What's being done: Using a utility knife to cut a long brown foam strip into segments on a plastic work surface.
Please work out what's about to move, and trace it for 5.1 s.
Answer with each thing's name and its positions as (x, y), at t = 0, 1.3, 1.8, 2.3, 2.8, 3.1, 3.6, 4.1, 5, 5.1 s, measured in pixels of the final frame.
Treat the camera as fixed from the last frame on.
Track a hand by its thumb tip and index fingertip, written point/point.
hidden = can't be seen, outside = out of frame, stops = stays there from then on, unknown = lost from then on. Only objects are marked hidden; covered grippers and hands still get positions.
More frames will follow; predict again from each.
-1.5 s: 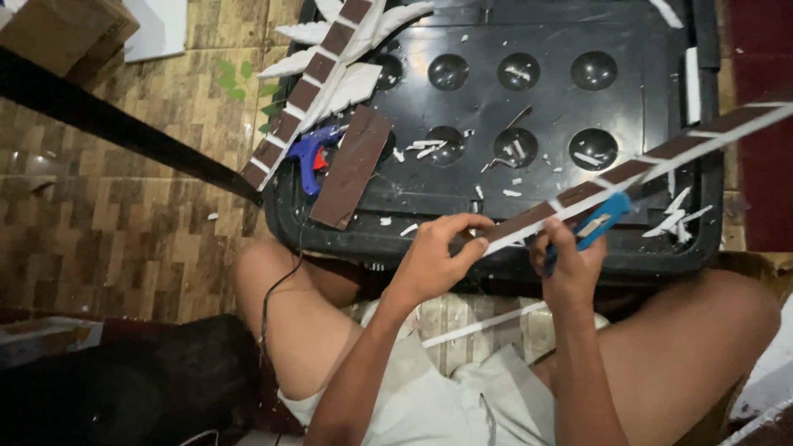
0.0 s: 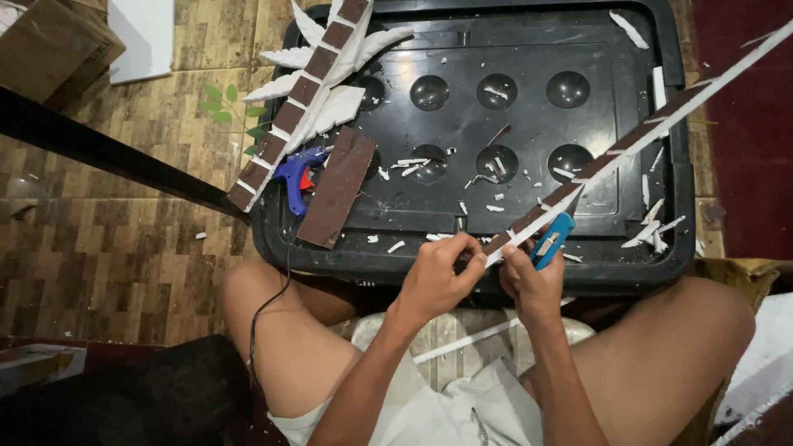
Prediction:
long brown foam strip with white grooves: (623, 152) (607, 147) (619, 154) (625, 159) (619, 157) (625, 159) (575, 160) (571, 179) stops
blue utility knife: (551, 242) (542, 247) (545, 251) (546, 252) (543, 252) (544, 251) (525, 261) (484, 265) stops
left hand: (482, 258)/(479, 262) (493, 284)/(468, 244) (490, 278)/(464, 238) (489, 271)/(470, 238) (487, 276)/(472, 246) (486, 276)/(472, 250) (466, 242)/(447, 209) (451, 248)/(431, 216) stops
right hand: (510, 249)/(526, 221) (516, 244)/(508, 241) (516, 252)/(512, 238) (519, 250)/(506, 235) (511, 254)/(504, 234) (512, 248)/(504, 241) (526, 259)/(526, 252) (485, 271)/(479, 265) (485, 269)/(486, 266) (492, 272)/(488, 269)

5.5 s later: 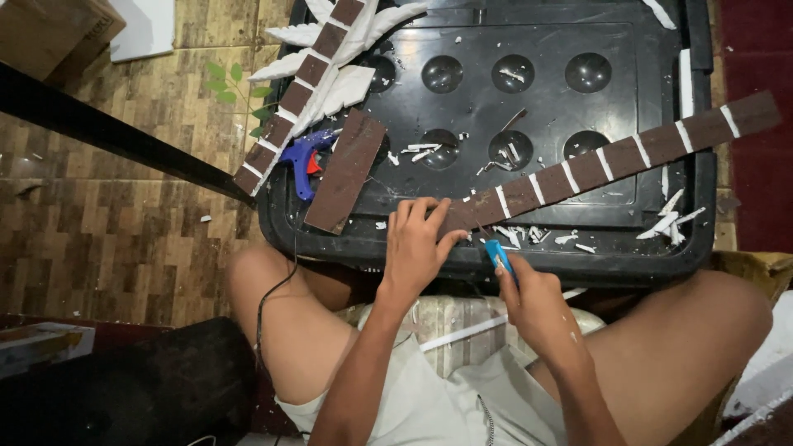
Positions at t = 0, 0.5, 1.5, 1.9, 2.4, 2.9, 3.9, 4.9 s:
right hand: (502, 271)/(502, 267) (495, 282)/(493, 283) (490, 275)/(493, 264) (489, 275)/(493, 262) (491, 273)/(496, 258) (482, 275)/(492, 270) (496, 265)/(487, 260) (502, 262)/(492, 257)

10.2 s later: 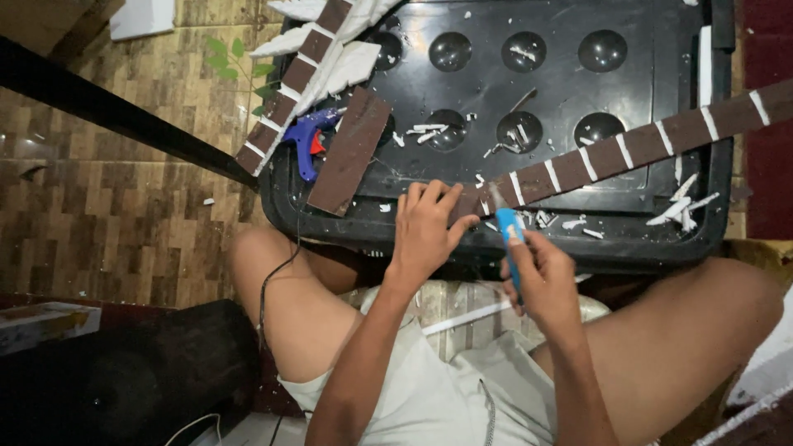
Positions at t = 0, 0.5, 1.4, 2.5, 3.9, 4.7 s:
right hand: (515, 240)/(503, 240) (503, 239)/(504, 239) (519, 224)/(506, 227) (507, 235)/(509, 232) (509, 257)/(517, 258) (507, 246)/(508, 244)

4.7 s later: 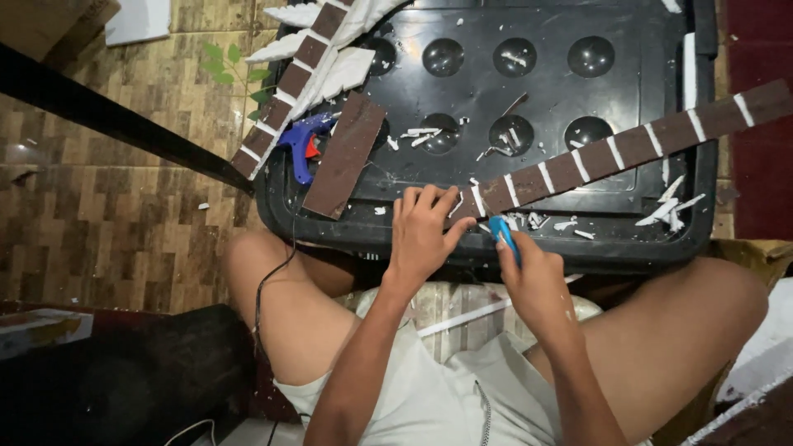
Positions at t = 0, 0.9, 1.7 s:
right hand: (500, 246)/(501, 244) (494, 262)/(500, 258) (504, 254)/(494, 257)

